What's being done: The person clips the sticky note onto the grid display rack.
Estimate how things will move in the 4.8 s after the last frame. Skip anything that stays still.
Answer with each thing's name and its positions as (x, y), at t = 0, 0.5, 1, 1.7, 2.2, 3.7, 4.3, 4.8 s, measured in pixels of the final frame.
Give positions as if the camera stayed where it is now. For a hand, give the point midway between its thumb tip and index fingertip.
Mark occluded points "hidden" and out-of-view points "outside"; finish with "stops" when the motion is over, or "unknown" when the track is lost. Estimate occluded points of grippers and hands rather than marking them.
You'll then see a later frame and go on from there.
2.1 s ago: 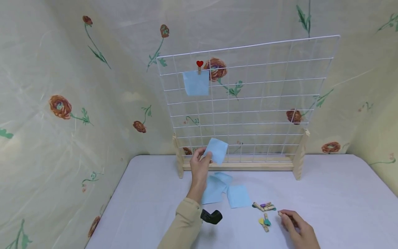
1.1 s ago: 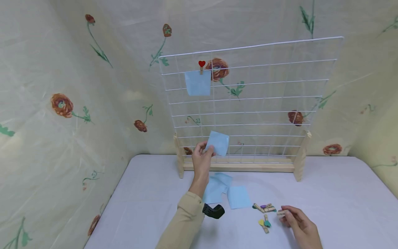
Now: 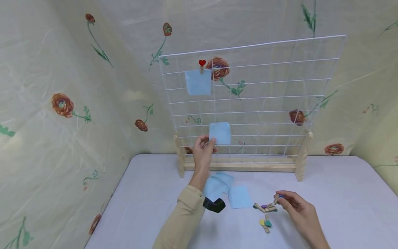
light blue sticky note: (220, 133) (219, 130) (220, 128) (221, 122) (222, 118) (227, 103) (227, 101) (229, 98)
wooden clip with blue heart: (278, 199) (275, 191) (274, 182) (273, 165) (272, 157) (269, 134) (268, 127) (266, 119)
left hand: (220, 136) (219, 133) (220, 131) (221, 127) (222, 123) (225, 110) (226, 107) (227, 105)
right hand: (279, 191) (277, 185) (277, 177) (275, 162) (274, 155) (272, 134) (271, 126) (269, 120)

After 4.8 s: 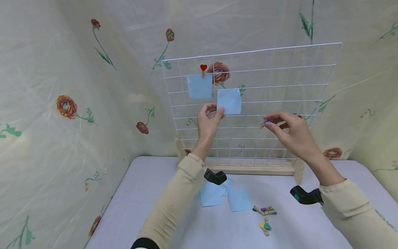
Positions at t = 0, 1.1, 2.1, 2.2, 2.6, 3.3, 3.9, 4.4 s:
light blue sticky note: (229, 101) (230, 94) (231, 89) (232, 89) (233, 88) (235, 86) stops
wooden clip with blue heart: (265, 122) (264, 105) (256, 88) (255, 87) (253, 84) (250, 73) (248, 69) (245, 68)
left hand: (227, 108) (228, 102) (229, 93) (229, 93) (230, 93) (232, 92) stops
right hand: (269, 123) (266, 107) (259, 92) (259, 90) (257, 85) (254, 75) (253, 71) (250, 69)

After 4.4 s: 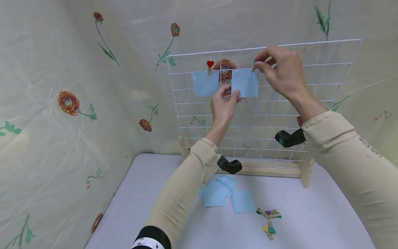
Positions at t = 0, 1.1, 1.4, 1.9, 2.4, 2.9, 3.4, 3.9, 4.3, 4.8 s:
right hand: (259, 66) (255, 66) (254, 67) (252, 67) (252, 67) (253, 66) (254, 68) (257, 68) (261, 73) (264, 86)

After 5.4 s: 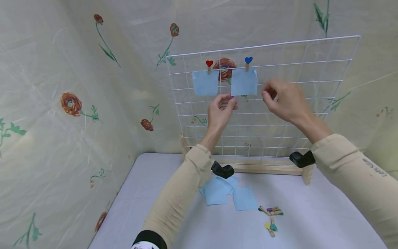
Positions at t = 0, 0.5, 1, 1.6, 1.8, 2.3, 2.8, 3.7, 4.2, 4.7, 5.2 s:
left hand: (239, 100) (239, 104) (241, 109) (244, 116) (246, 118) (247, 125) (248, 132) (243, 147) (238, 157) (239, 171) (242, 182)
right hand: (266, 96) (272, 104) (277, 111) (276, 118) (276, 120) (279, 126) (285, 133) (283, 150) (280, 161) (277, 175) (280, 186)

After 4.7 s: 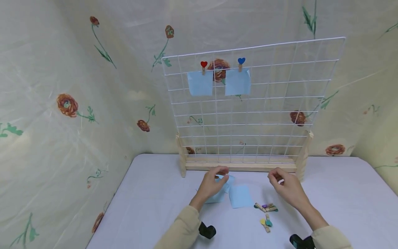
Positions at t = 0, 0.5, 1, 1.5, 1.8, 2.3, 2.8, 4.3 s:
left hand: (234, 169) (238, 180) (239, 184) (244, 191) (245, 195) (244, 193) (243, 192) (235, 187)
right hand: (272, 172) (274, 183) (275, 191) (274, 194) (274, 194) stops

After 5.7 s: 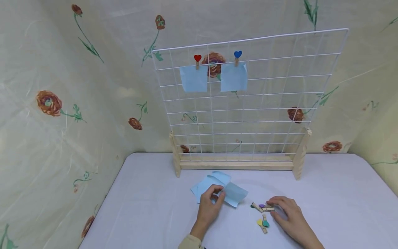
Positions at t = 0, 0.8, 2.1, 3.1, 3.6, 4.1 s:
light blue sticky note: (234, 194) (234, 194) (231, 191) (227, 157) (233, 138) (235, 125)
wooden clip with purple heart: (265, 205) (269, 202) (272, 208) (276, 202) (279, 198) (276, 198)
left hand: (230, 186) (230, 186) (228, 184) (225, 156) (230, 139) (233, 128)
right hand: (271, 201) (274, 199) (273, 201) (276, 194) (280, 191) (281, 190)

